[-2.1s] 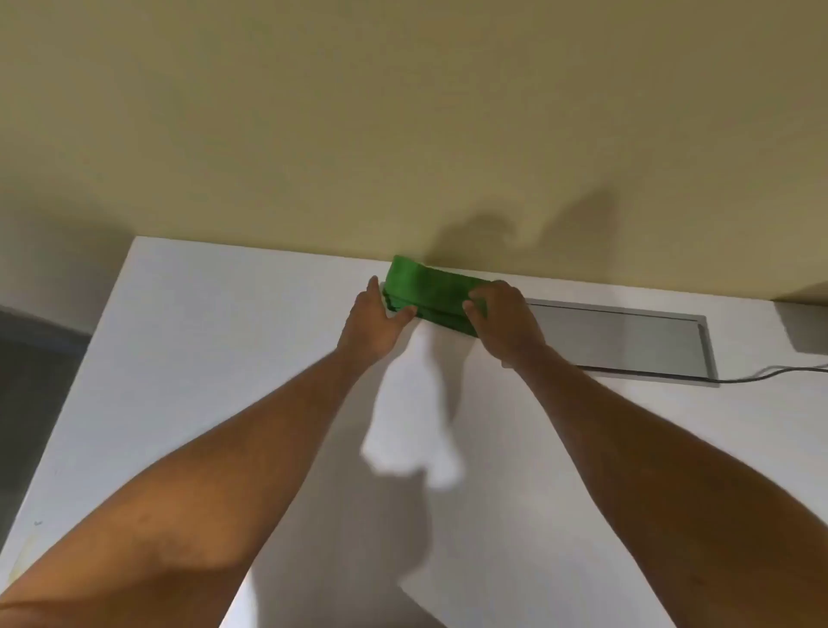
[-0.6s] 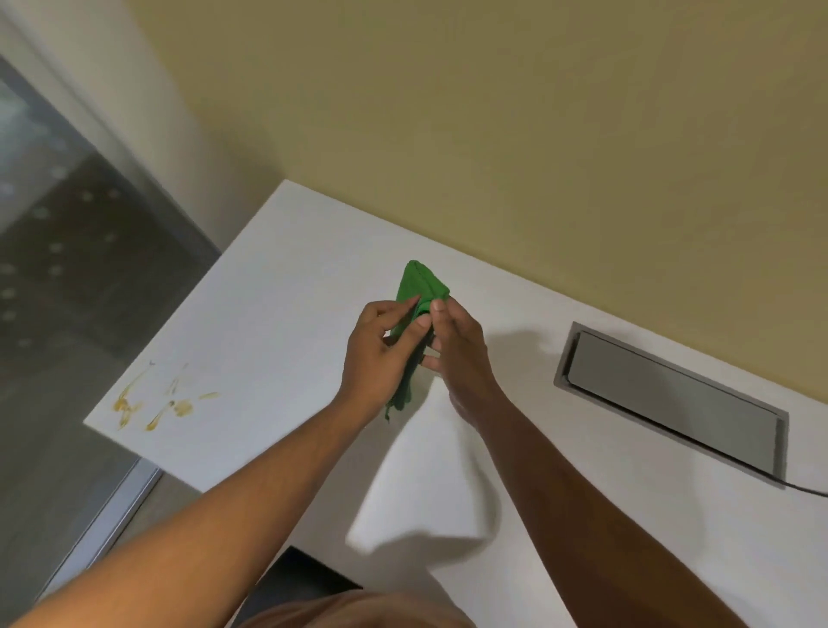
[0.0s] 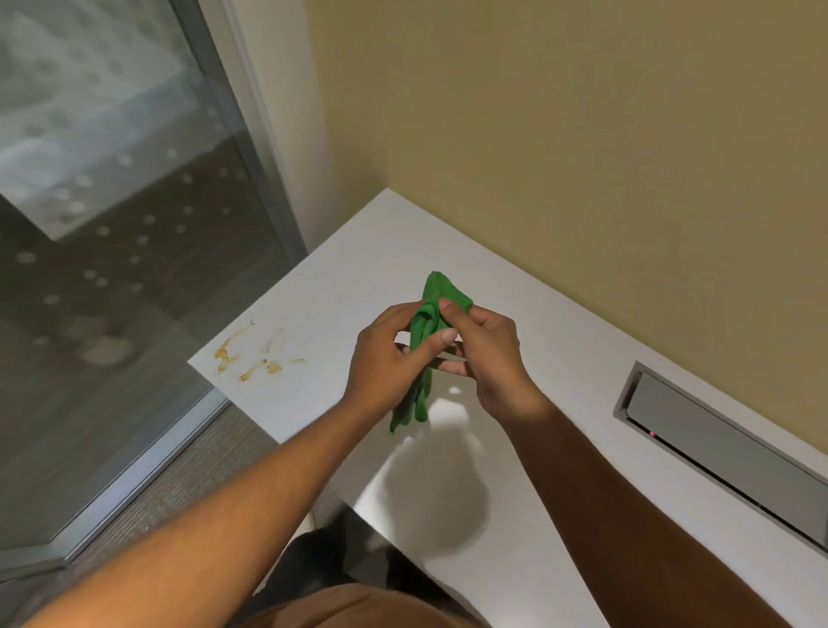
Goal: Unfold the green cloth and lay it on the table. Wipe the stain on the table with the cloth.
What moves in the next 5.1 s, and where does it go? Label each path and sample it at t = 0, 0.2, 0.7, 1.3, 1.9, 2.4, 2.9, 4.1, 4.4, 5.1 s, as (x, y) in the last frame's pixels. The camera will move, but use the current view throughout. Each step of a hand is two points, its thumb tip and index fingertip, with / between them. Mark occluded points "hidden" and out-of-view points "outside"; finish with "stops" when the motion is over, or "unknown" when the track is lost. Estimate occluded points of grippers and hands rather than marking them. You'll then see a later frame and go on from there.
green cloth: (426, 337) (362, 343) (241, 309) (269, 241) (296, 319) (295, 321) (296, 347) (263, 327) (286, 345) (269, 332)
left hand: (446, 322)/(439, 304) (348, 304)/(365, 309) (179, 264)/(203, 273) (222, 255)/(229, 242) (225, 329)/(244, 322) (186, 368)/(174, 352) (181, 366)/(186, 360) (323, 450)/(306, 412) (331, 455)/(303, 414) (356, 442)/(318, 409)
right hand: (443, 303)/(430, 309) (380, 301)/(369, 309) (291, 269)/(275, 273) (311, 252)/(298, 244) (293, 355)/(309, 365) (250, 339)/(261, 306) (262, 359)/(270, 329) (231, 347)/(225, 319) (257, 366)/(247, 336) (242, 355)/(227, 330)

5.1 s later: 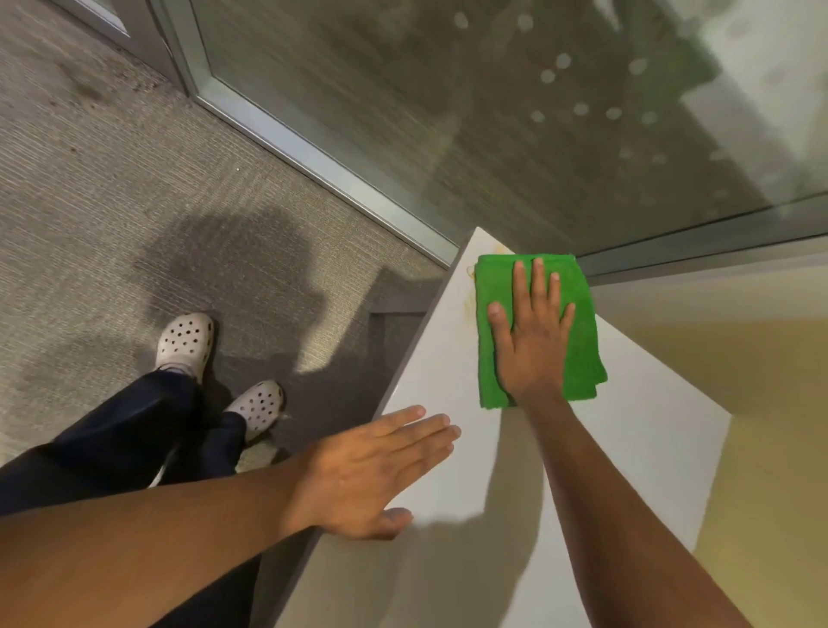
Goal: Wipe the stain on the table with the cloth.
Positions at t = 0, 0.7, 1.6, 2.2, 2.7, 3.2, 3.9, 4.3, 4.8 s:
green cloth: (537, 330) (531, 360) (541, 327) (487, 318) (489, 352) (482, 322) (558, 394) (503, 291) (470, 357)
left hand: (409, 500)/(444, 430) (413, 508)/(450, 449) (404, 526)/(441, 462) (408, 530)/(449, 465) (405, 528)/(449, 464) (404, 525)/(441, 464) (409, 531)/(453, 467) (405, 530)/(446, 465) (390, 516)/(429, 483)
right hand: (499, 301)/(524, 265) (503, 322)/(540, 299) (522, 287)/(551, 264) (451, 286)/(479, 253) (446, 336)/(462, 293) (443, 292)/(474, 257) (538, 358)/(566, 336) (471, 251)/(499, 221) (425, 352)/(443, 306)

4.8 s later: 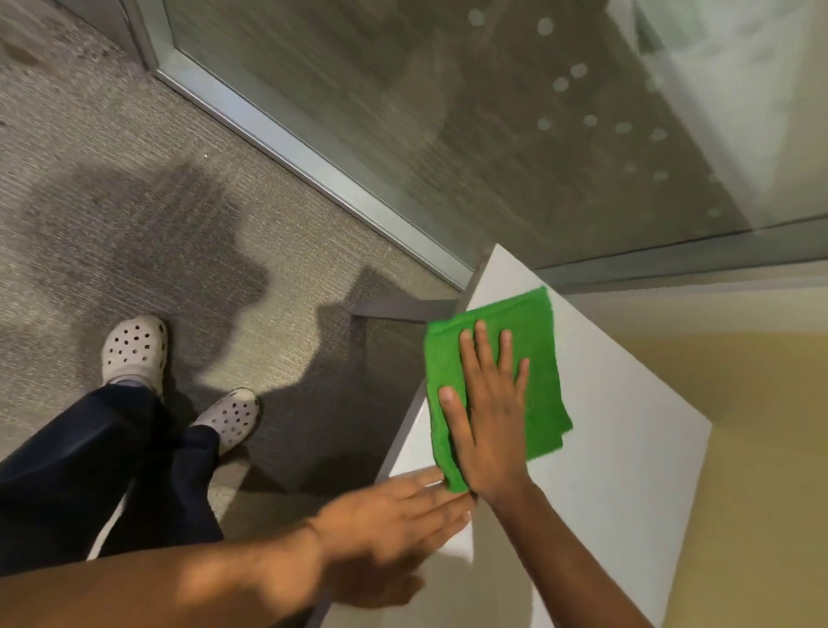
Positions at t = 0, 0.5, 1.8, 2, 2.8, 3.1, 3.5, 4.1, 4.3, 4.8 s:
green cloth: (495, 386) (497, 282) (487, 305) (485, 281) (468, 344) (490, 283) (499, 280) (492, 281) (473, 338) (509, 295)
left hand: (406, 554)/(443, 513) (442, 513)/(480, 449) (443, 512)/(479, 448) (446, 512)/(482, 447) (445, 510)/(484, 447) (443, 515)/(477, 444) (443, 520)/(477, 446) (446, 521)/(480, 447) (442, 522)/(476, 443) (434, 520)/(470, 442)
right hand: (447, 381)/(464, 330) (471, 285)/(469, 271) (449, 315)/(458, 317) (467, 262)/(472, 272) (432, 373)/(432, 352) (468, 276)/(465, 274) (474, 293)/(470, 273) (482, 271)/(477, 258) (442, 371)/(430, 343) (486, 257)/(489, 250)

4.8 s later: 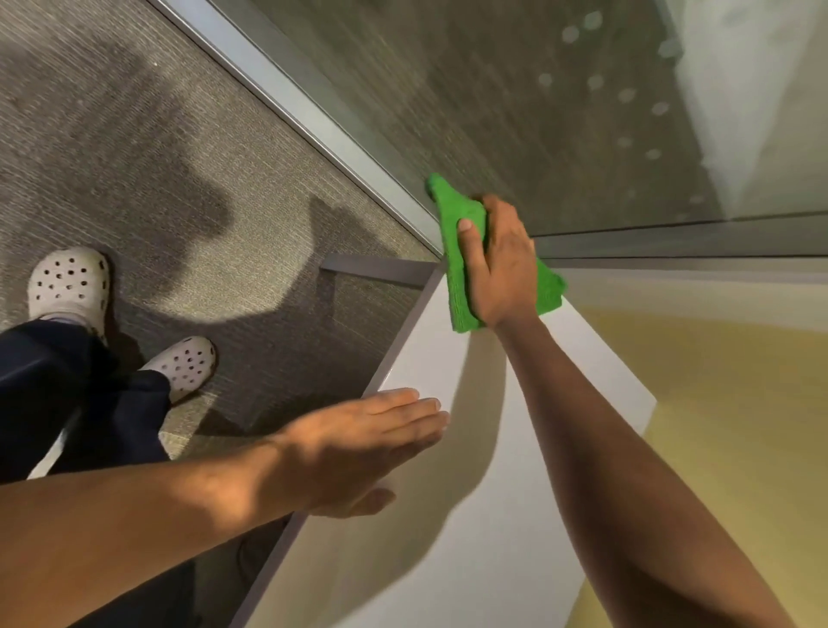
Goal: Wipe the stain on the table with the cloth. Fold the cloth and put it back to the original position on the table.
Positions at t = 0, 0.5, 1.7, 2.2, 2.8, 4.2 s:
green cloth: (489, 263) (489, 263) (500, 303) (509, 308) (474, 393) (491, 438)
left hand: (393, 484)/(435, 411) (399, 482)/(437, 404) (398, 480)/(444, 419) (480, 329)/(494, 266) (388, 328)/(431, 340) (508, 349)/(517, 356)
right hand: (470, 221)/(473, 213) (444, 224)/(452, 216) (476, 287)/(498, 244) (469, 300)/(489, 258) (421, 415)/(460, 373) (515, 523)/(524, 509)

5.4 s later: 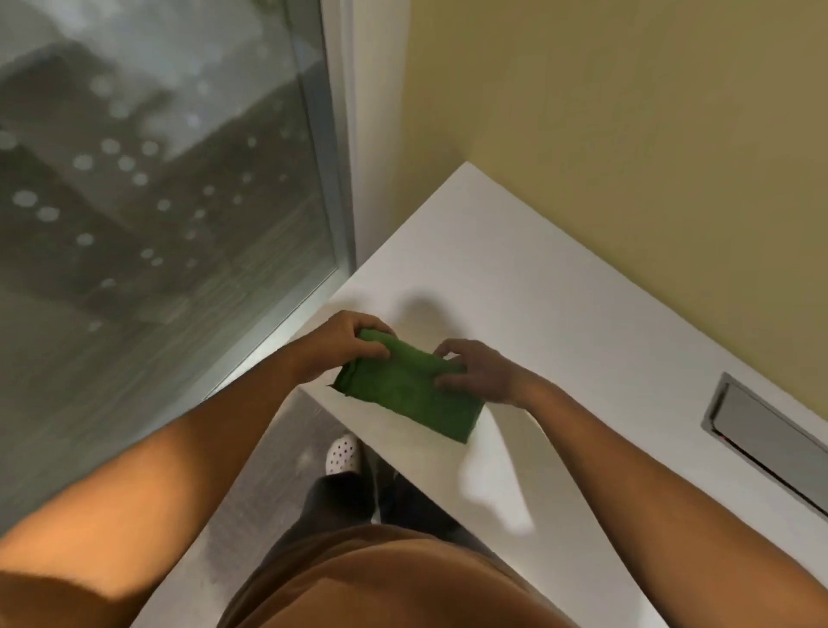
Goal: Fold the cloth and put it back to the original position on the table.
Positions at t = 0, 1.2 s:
green cloth: (410, 385) (662, 345)
left hand: (385, 352)/(395, 340) (625, 323)/(619, 304)
right hand: (434, 381)/(434, 366) (701, 375)/(713, 369)

